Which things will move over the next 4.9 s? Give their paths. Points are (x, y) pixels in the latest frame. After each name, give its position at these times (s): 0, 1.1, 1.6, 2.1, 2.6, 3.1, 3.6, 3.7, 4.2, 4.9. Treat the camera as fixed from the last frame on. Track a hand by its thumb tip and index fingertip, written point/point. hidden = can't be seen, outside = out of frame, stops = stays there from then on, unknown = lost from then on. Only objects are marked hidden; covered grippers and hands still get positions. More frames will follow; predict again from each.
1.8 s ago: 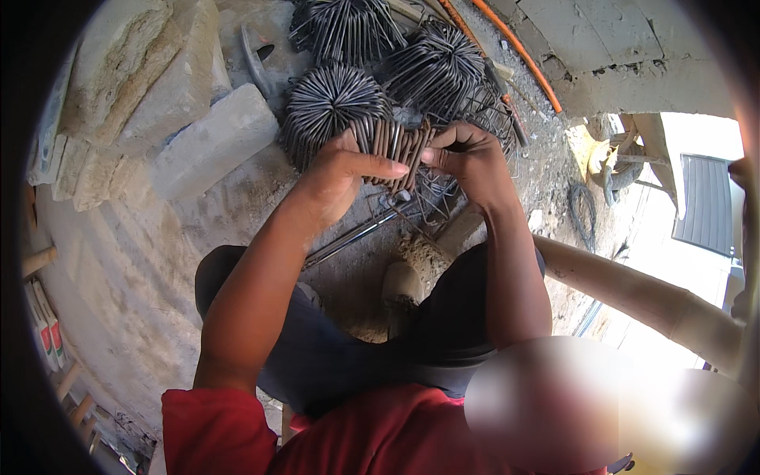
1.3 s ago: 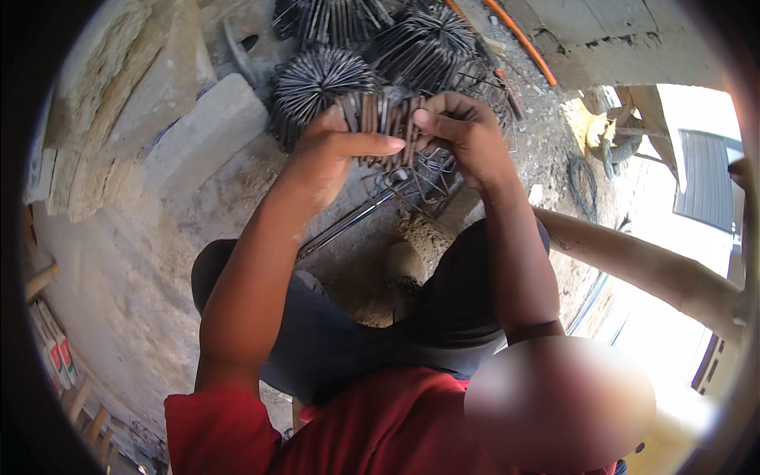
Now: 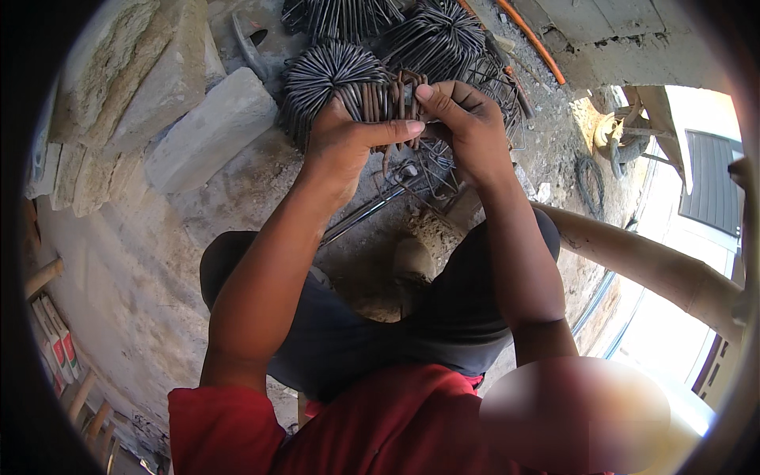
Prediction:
bunch of rusty rebar stirrups: (382, 109) (377, 110) (374, 107) (380, 109) (382, 113) (379, 112) (378, 108) (376, 109) (355, 99) (335, 74)
left hand: (415, 128)/(408, 101) (408, 131)/(399, 106) (402, 116)/(400, 93) (398, 126)/(399, 97) (397, 129)/(401, 98) (393, 131)/(394, 101) (406, 129)/(399, 102) (400, 130)/(398, 100) (380, 111)/(368, 88) (368, 105)/(351, 74)
right hand: (423, 87)/(421, 102) (406, 109)/(409, 118) (435, 90)/(428, 99) (414, 105)/(411, 112) (413, 106)/(416, 108) (408, 109)/(414, 116) (406, 106)/(409, 110) (405, 105)/(405, 108) (414, 126)/(425, 131) (412, 169)/(420, 176)

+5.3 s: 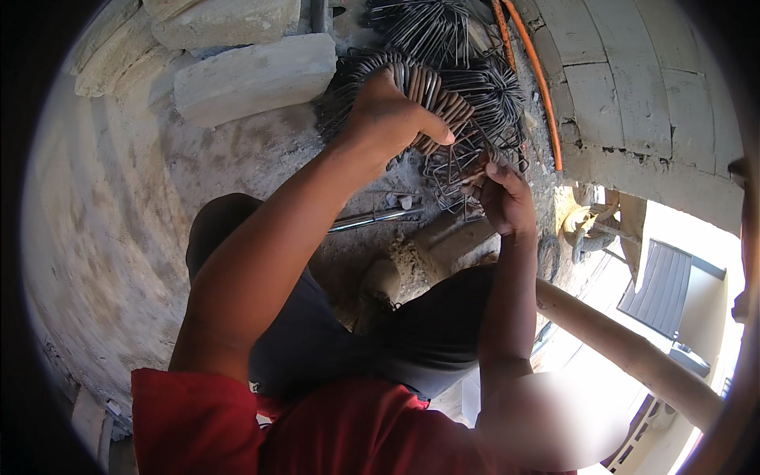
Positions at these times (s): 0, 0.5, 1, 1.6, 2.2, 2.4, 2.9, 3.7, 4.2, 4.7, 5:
bunch of rusty rebar stirrups: (427, 100) (446, 126) (445, 127) (450, 137) (443, 135) (444, 130) (435, 122) (441, 133) (447, 147) (452, 158) (446, 157)
square bent rebar stirrup: (473, 160) (493, 160) (493, 160) (494, 166) (489, 164) (489, 165) (475, 163) (489, 163) hidden hidden hidden
left hand: (446, 139)/(443, 102) (457, 156)/(457, 127) (458, 156)/(458, 127) (458, 168)/(459, 132) (450, 161)/(448, 132) (463, 157)/(453, 130) (456, 148)/(451, 118) (454, 149)/(452, 124) (457, 156)/(459, 139) (459, 172)/(465, 150) (450, 175)/(458, 146)
right hand: (492, 164)/(477, 157) (494, 158)/(487, 148) (492, 157)/(485, 153) (478, 158)/(472, 157) (481, 157)/(471, 155) (481, 156)/(469, 152) (500, 160)/(486, 154) (468, 150)/(461, 157) (469, 158)/(471, 161) (470, 170)/(471, 173) (459, 172)/(461, 175)

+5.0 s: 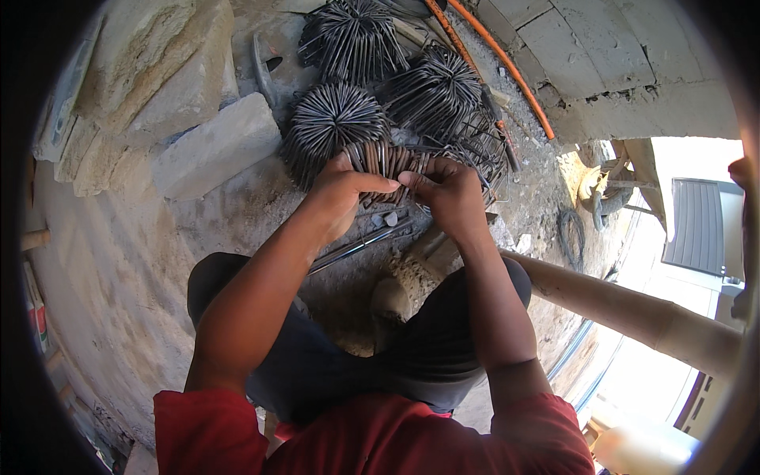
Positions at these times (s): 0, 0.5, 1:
bunch of rusty rebar stirrups: (385, 169) (377, 170) (348, 187)
left hand: (389, 185)/(394, 153) (377, 188)/(382, 157) (330, 205)/(344, 178)
right hand: (404, 178)/(412, 180) (402, 174)/(400, 183) (363, 189)/(368, 199)

